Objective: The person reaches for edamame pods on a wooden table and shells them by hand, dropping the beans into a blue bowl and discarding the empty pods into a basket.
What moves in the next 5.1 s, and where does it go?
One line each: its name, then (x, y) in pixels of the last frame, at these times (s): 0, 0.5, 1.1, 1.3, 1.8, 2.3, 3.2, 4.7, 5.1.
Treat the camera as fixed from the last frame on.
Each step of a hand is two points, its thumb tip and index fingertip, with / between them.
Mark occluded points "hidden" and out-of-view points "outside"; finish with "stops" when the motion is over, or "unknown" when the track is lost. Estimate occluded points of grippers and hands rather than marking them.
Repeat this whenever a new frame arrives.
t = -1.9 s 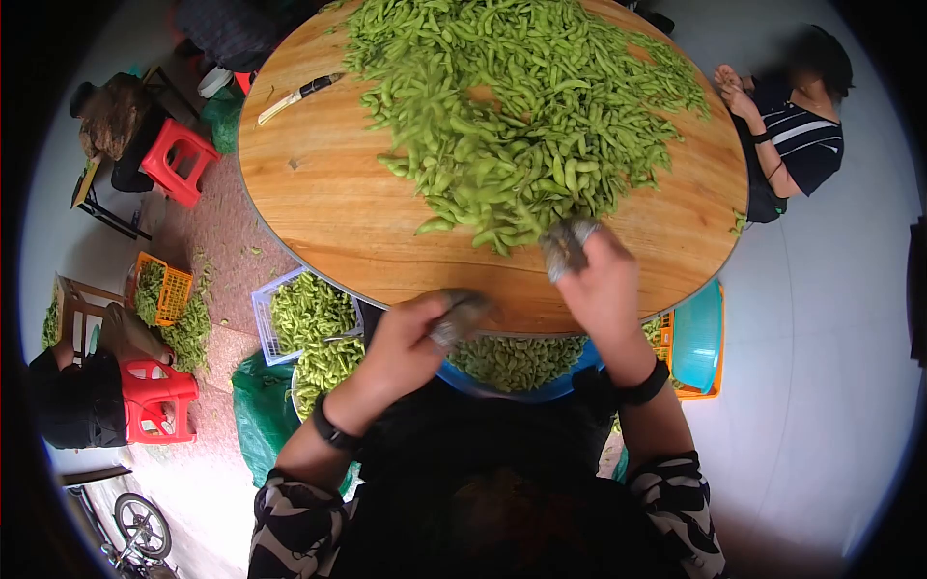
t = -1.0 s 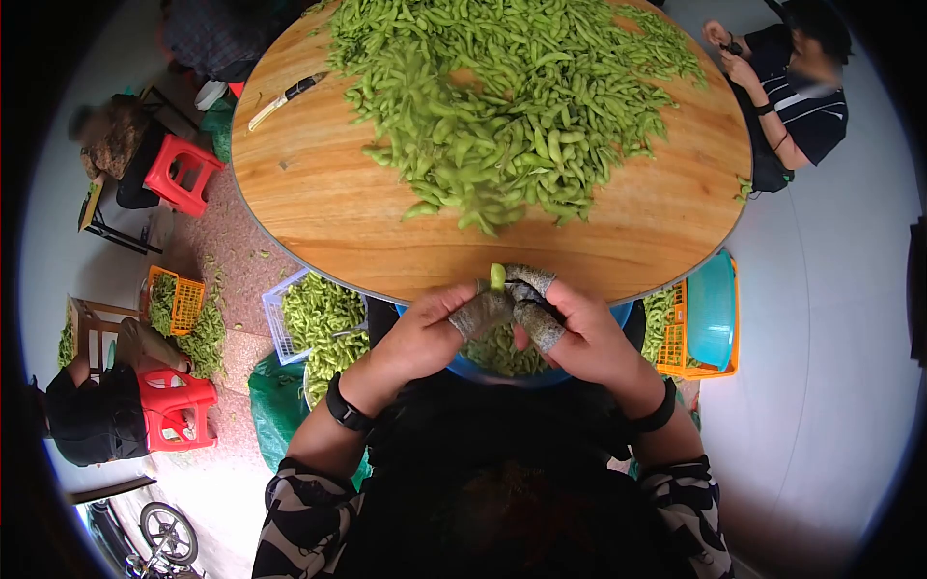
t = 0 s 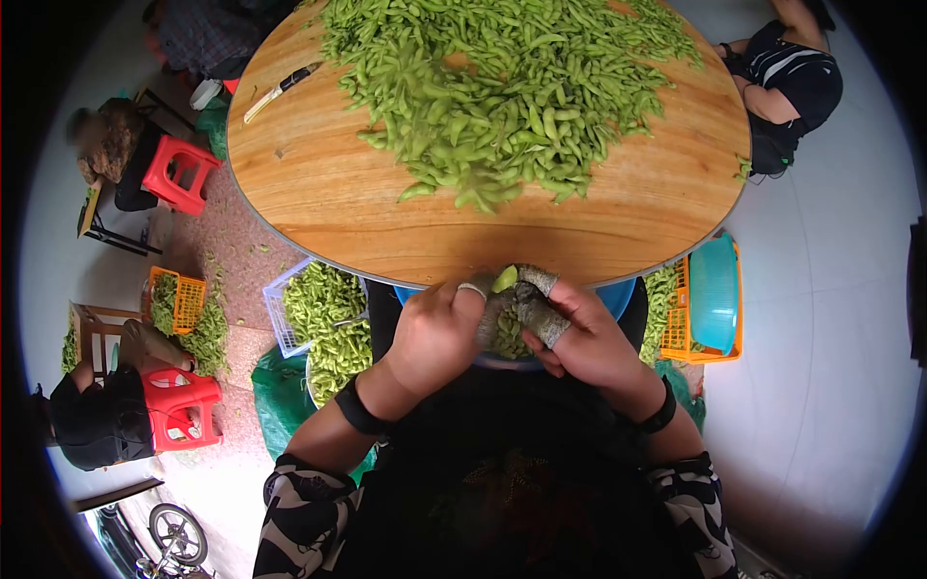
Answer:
green edamame pods: (505, 279) (519, 310) (507, 302) (503, 300) (493, 293) (476, 295) (507, 316) (503, 324) (500, 329)
left hand: (494, 302)/(491, 283) (496, 339)/(498, 333) (481, 336)/(486, 341) (490, 348)/(497, 359) (473, 313)/(482, 314) (470, 305)/(485, 285) (486, 330)/(490, 317) (486, 354)/(493, 349) (477, 352)/(483, 343)
right hand: (531, 319)/(506, 289) (530, 327)/(535, 285) (510, 337)/(514, 314) (516, 342)/(511, 331) (541, 332)/(542, 309) (509, 335)/(505, 304) (524, 328)/(507, 311) (515, 346)/(535, 328) (524, 339)/(538, 322)

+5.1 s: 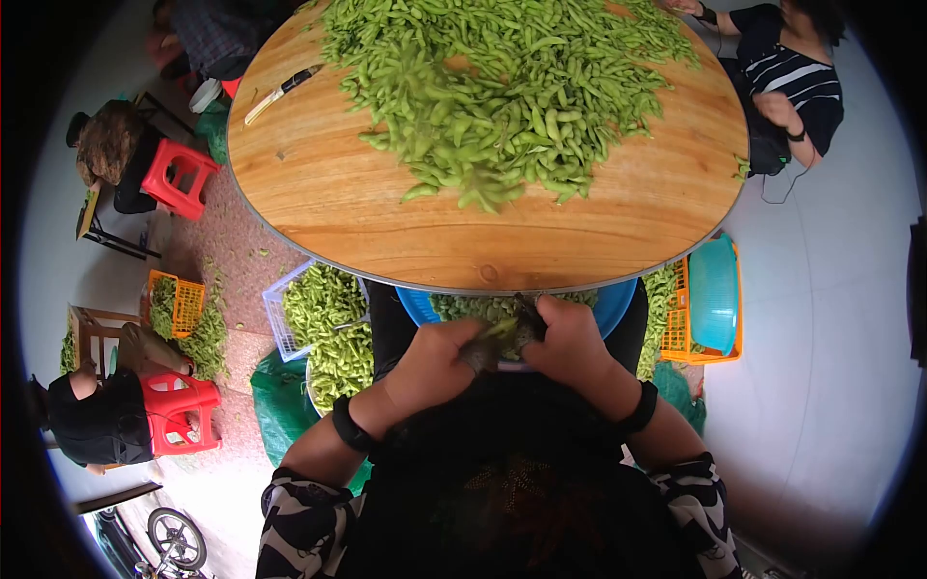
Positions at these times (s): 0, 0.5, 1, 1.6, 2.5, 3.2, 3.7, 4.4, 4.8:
green edamame pods: (504, 329) (480, 315) (381, 298) hidden hidden hidden hidden hidden hidden
green edamame pod: hidden hidden hidden (498, 281) (506, 288) (500, 281) (525, 352) hidden hidden
left hand: (481, 352)/(487, 343) (486, 340)/(494, 339) (381, 316)/(387, 305) (470, 297)/(484, 267) (495, 307)/(496, 303) (493, 316)/(489, 317) (502, 352)/(501, 359) (345, 304)/(330, 291) (502, 287)/(511, 277)
right hand: (527, 339)/(542, 322) (508, 330)/(515, 324) (518, 293)/(524, 270) (519, 286)/(517, 269) (531, 318)/(507, 291) (532, 325)/(519, 280) (520, 344)/(516, 330) (508, 215)/(526, 198) (547, 283)/(532, 268)

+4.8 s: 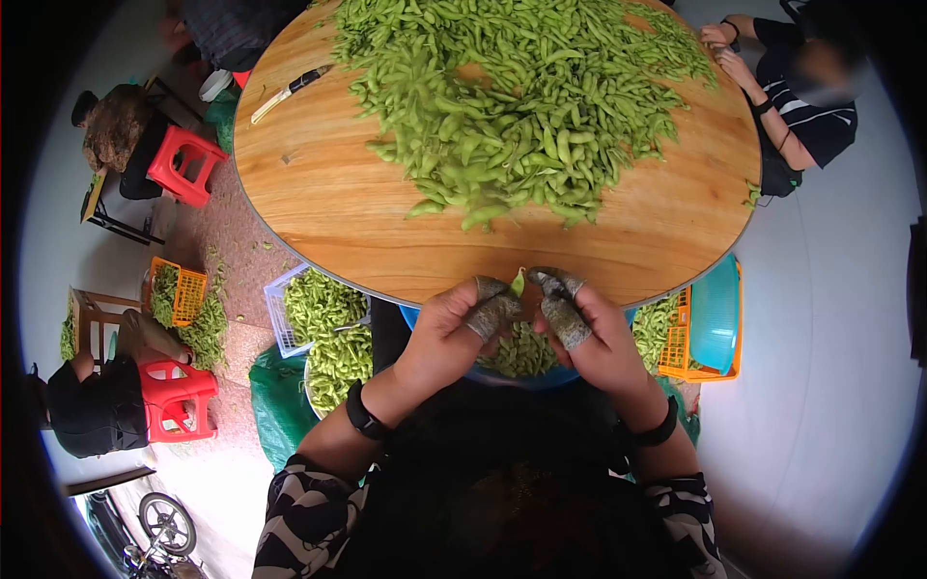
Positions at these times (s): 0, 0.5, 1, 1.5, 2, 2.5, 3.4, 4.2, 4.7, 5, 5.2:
green edamame pods: (517, 285) (518, 304) (515, 302) (519, 328) (520, 361) (533, 340) (533, 317) (513, 314) (518, 322) (522, 334) (524, 342)
left hand: (503, 315)/(513, 305) (508, 321)/(509, 311) (494, 317)/(499, 303) (501, 346)/(514, 351) (519, 351)/(530, 360) (540, 358)/(537, 337) (529, 347)/(544, 323) (502, 338)/(507, 322) (493, 327)/(509, 337) (508, 338)/(532, 340) (506, 338)/(532, 344)
right hand: (548, 315)/(534, 298) (536, 335)/(517, 302) (537, 334)/(522, 323) (540, 339)/(525, 325) (540, 338)/(537, 329) (550, 340)/(537, 326) (563, 320)/(554, 308) (539, 348)/(522, 300) (535, 344)/(515, 323) (534, 347)/(524, 334) (523, 347)/(522, 324)

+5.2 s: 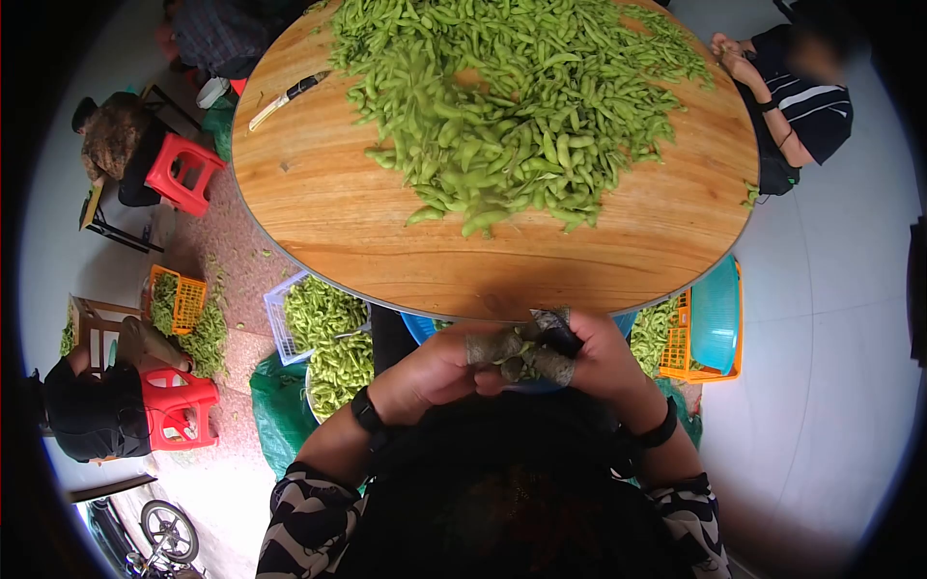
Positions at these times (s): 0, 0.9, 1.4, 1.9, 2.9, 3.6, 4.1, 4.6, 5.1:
green edamame pods: hidden hidden (494, 260) (504, 299) (515, 313) (521, 358) (494, 343) hidden hidden
left hand: (509, 343)/(535, 349) (384, 325)/(381, 310) (507, 289)/(516, 279) (497, 327)/(507, 339) (498, 339)/(500, 318) (492, 376)/(512, 358) (471, 361)/(469, 357) (483, 366)/(491, 366) (317, 317)/(300, 314)
right hand: (527, 352)/(525, 330) (522, 261)/(520, 229) (520, 304)/(525, 274) (537, 344)/(514, 311) (535, 342)/(522, 323) (523, 363)/(538, 341) (531, 364)/(532, 342) (515, 351)/(514, 335) (512, 266)/(513, 243)

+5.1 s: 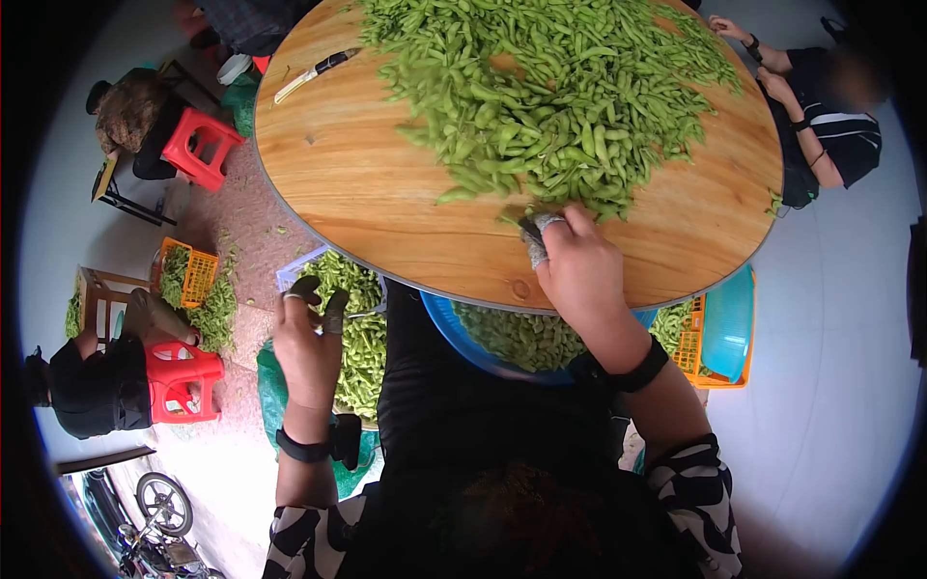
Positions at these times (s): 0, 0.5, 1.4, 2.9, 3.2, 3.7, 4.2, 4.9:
green edamame pods: hidden (520, 250) (535, 325) (541, 316) (537, 325) (533, 321) (521, 324) (503, 327)
left hand: (338, 293)/(320, 288) (524, 275)/(538, 268) (523, 346)/(535, 337) (524, 329)/(527, 345) (515, 356)/(517, 352) (500, 345)/(502, 335) (516, 350)/(524, 349) (483, 359)/(490, 348)
right hand: (543, 253)/(545, 230) (554, 295)/(562, 273) (562, 344)/(540, 336) (561, 342)/(570, 318) (559, 353)/(574, 335) (554, 347)/(555, 318) (536, 348)/(548, 317) (543, 345)/(544, 322)

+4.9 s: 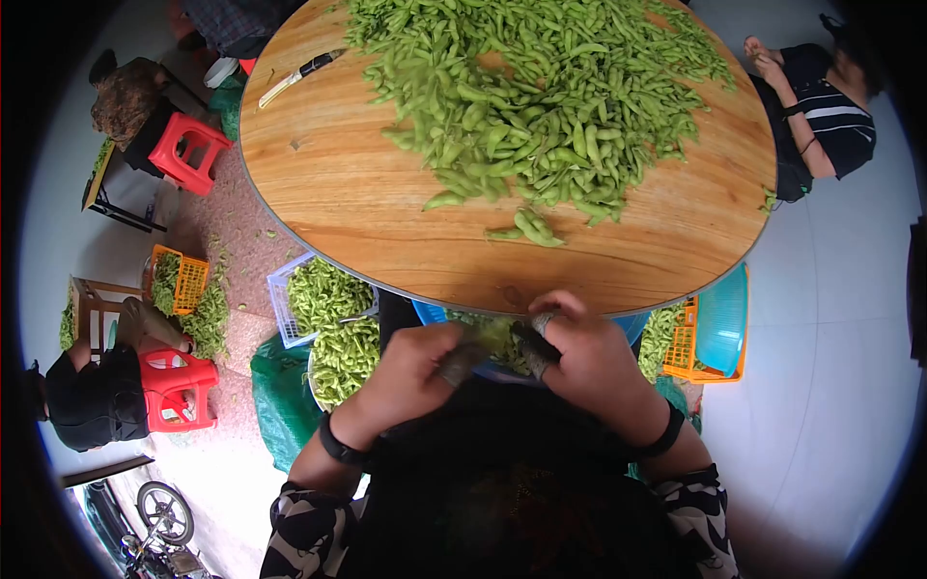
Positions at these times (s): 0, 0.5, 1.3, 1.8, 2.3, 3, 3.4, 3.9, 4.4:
small bunch of edamame pods: (535, 229) (535, 229) (535, 229) (535, 229) (535, 229) (535, 229) (535, 229) (527, 224) (553, 293)
left hand: (475, 368)/(483, 357) (426, 311)/(409, 291) (521, 317)/(525, 325) (502, 324)/(520, 334) (510, 328)/(533, 337) (514, 354)/(513, 365) (510, 379)/(513, 380) (336, 332)/(309, 295) (505, 308)/(528, 284)
right hand: (536, 352)/(536, 330) (525, 278)/(522, 254) (556, 346)/(539, 306) (548, 338)/(522, 313) (544, 322)/(526, 304) (550, 315)/(547, 307) (535, 355)/(538, 352) (555, 248)/(559, 229) (572, 291)/(577, 264)

